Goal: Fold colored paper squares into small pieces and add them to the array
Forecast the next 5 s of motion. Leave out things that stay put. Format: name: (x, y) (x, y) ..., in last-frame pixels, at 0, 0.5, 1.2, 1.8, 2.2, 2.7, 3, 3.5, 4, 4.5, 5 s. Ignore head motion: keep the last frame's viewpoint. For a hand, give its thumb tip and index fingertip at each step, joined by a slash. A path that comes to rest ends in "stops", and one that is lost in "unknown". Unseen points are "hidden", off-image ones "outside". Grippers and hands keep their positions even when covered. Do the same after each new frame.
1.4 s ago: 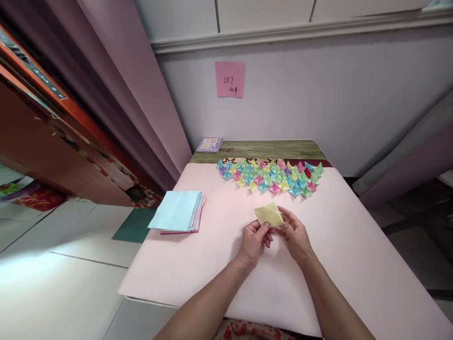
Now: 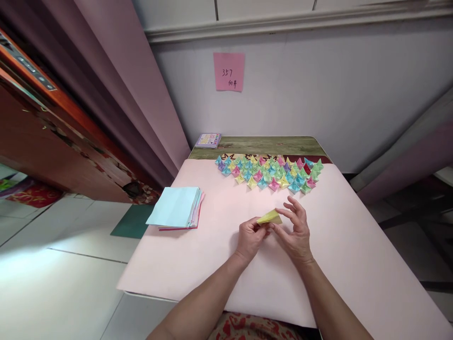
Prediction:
yellow folded paper piece: (270, 218) (263, 214) (266, 219) (264, 214) (264, 217) (266, 219) (262, 221) (268, 222) (267, 233) (264, 216) (262, 216)
left hand: (272, 224)/(271, 227) (266, 220)/(267, 222) (271, 227)/(271, 223) (268, 223)/(266, 217) (267, 222)/(260, 210) (270, 225)/(265, 217) (269, 224)/(265, 221) (270, 225)/(267, 225) (265, 222)/(263, 227) (261, 217)/(261, 220) (259, 215)/(261, 215)
right hand: (273, 223)/(277, 210) (271, 227)/(268, 225) (271, 225)/(269, 215) (275, 221)/(276, 206) (275, 222)/(273, 215) (270, 224)/(268, 217) (272, 221)/(270, 221) (272, 222)/(271, 223) (268, 229)/(271, 233) (273, 223)/(274, 214) (268, 226)/(269, 219)

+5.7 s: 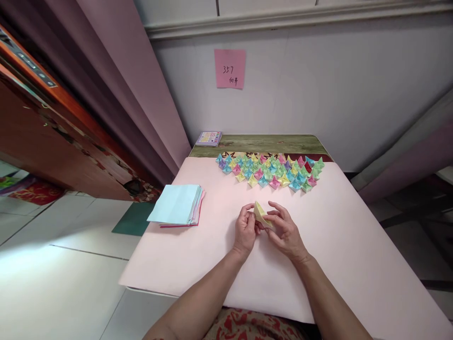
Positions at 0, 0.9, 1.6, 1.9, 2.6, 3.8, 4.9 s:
yellow folded paper piece: (261, 215) (263, 216) (268, 215) (270, 216) (274, 218) (266, 214) (266, 216)
left hand: (257, 213)/(257, 207) (258, 213)/(260, 205) (262, 219)/(267, 208) (264, 227)/(269, 207) (272, 228)/(270, 207) (270, 218)/(271, 220) (270, 219)/(269, 221)
right hand: (270, 229)/(263, 217) (270, 228)/(262, 219) (270, 225)/(265, 219) (270, 223)/(264, 220) (273, 225)/(270, 222) (271, 221)/(272, 217) (271, 221)/(268, 214)

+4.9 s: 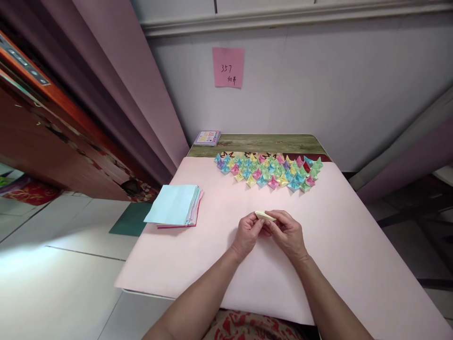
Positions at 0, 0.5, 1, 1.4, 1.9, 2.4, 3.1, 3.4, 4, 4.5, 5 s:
yellow folded paper piece: (264, 216) (266, 222) (266, 218) (267, 218) (268, 219) (266, 216) (262, 214) (259, 215) (257, 218) (258, 212) (256, 210)
left hand: (268, 220)/(267, 222) (263, 217)/(262, 221) (266, 220)/(263, 208) (259, 214)/(258, 215) (261, 215)/(260, 215) (259, 213)/(261, 214) (265, 218)/(264, 214) (259, 214)/(258, 214) (257, 217)/(254, 221) (253, 214)/(249, 212) (253, 215)/(250, 212)
right hand: (269, 221)/(266, 215) (269, 222)/(268, 224) (271, 219)/(269, 215) (281, 216)/(271, 217) (275, 217)/(273, 215) (273, 224)/(276, 211) (264, 218)/(264, 221) (258, 216)/(260, 214) (259, 216)/(259, 218) (261, 213)/(264, 215) (257, 214)/(261, 217)

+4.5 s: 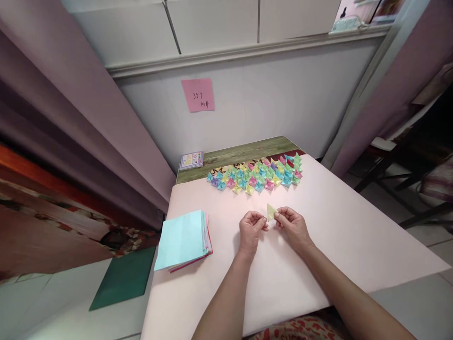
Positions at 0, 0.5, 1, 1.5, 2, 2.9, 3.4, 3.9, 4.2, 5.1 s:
yellow folded paper piece: (271, 213) (268, 213) (269, 215) (267, 215) (269, 219) (269, 220) (271, 217) (271, 225) (270, 225) (269, 217)
left hand: (268, 218)/(262, 217) (268, 219)/(263, 217) (269, 219)/(264, 219) (268, 215)/(269, 220) (270, 219)/(265, 218) (274, 224)/(271, 228) (275, 222)/(275, 225) (272, 221)/(270, 223) (270, 220)/(268, 226) (257, 216)/(258, 215)
right hand: (275, 214)/(277, 215) (272, 216)/(275, 218) (272, 216)/(274, 219) (274, 218)/(273, 219) (272, 220)/(271, 216) (274, 221)/(273, 226) (274, 220)/(271, 213) (274, 221)/(272, 224) (273, 222)/(271, 226) (289, 213)/(287, 207)

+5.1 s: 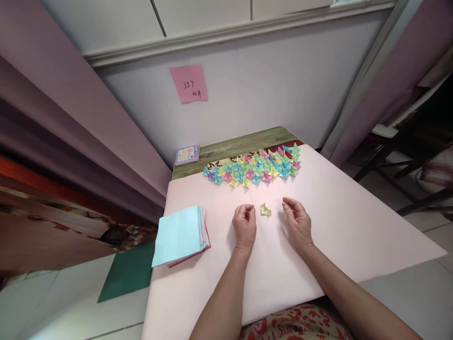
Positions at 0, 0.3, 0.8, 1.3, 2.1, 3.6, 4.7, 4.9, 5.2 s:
yellow folded paper piece: (265, 211) (264, 209) (263, 215) (263, 214) (262, 215) (291, 178) stops
left hand: (253, 210)/(254, 209) (258, 213)/(259, 204) (259, 213)/(260, 212) (253, 216)/(257, 212) (252, 214)/(253, 208) (251, 209)/(251, 206) (248, 209)/(248, 207) (254, 215)/(253, 210) (201, 219)/(196, 214)
right hand: (286, 206)/(284, 200) (271, 211)/(272, 207) (268, 214)/(265, 214) (273, 214)/(269, 212) (274, 218)/(268, 214) (298, 180)/(294, 180) (291, 201)/(288, 205) (291, 202)/(288, 205) (292, 207)/(291, 207)

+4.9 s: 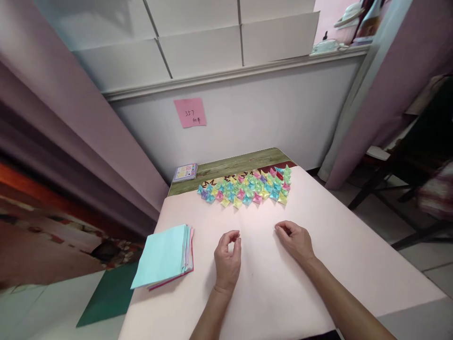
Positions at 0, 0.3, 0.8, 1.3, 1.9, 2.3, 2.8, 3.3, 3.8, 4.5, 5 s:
light blue paper square: (161, 254) (161, 254) (167, 254) (167, 257) (259, 224) (257, 222) (254, 226) (252, 213) (245, 221) (247, 221) (250, 227)
left hand: (238, 240)/(239, 234) (186, 241)/(182, 236) (186, 257)/(172, 253) (156, 263)/(159, 263) (252, 239)/(263, 228) (233, 220)/(243, 217) (240, 224)/(242, 223) (246, 223)/(248, 225) (246, 223)/(247, 230) (254, 227)/(254, 231) (243, 221)/(246, 226)
right hand: (279, 228)/(276, 230) (280, 232)/(280, 232) (280, 235)/(280, 234) (280, 233)/(280, 234) (269, 218)/(263, 216) (268, 218)/(266, 213) (271, 225)/(265, 220) (262, 217)/(263, 225) (263, 230)/(260, 214) (260, 225)/(262, 218) (258, 229)/(260, 234)

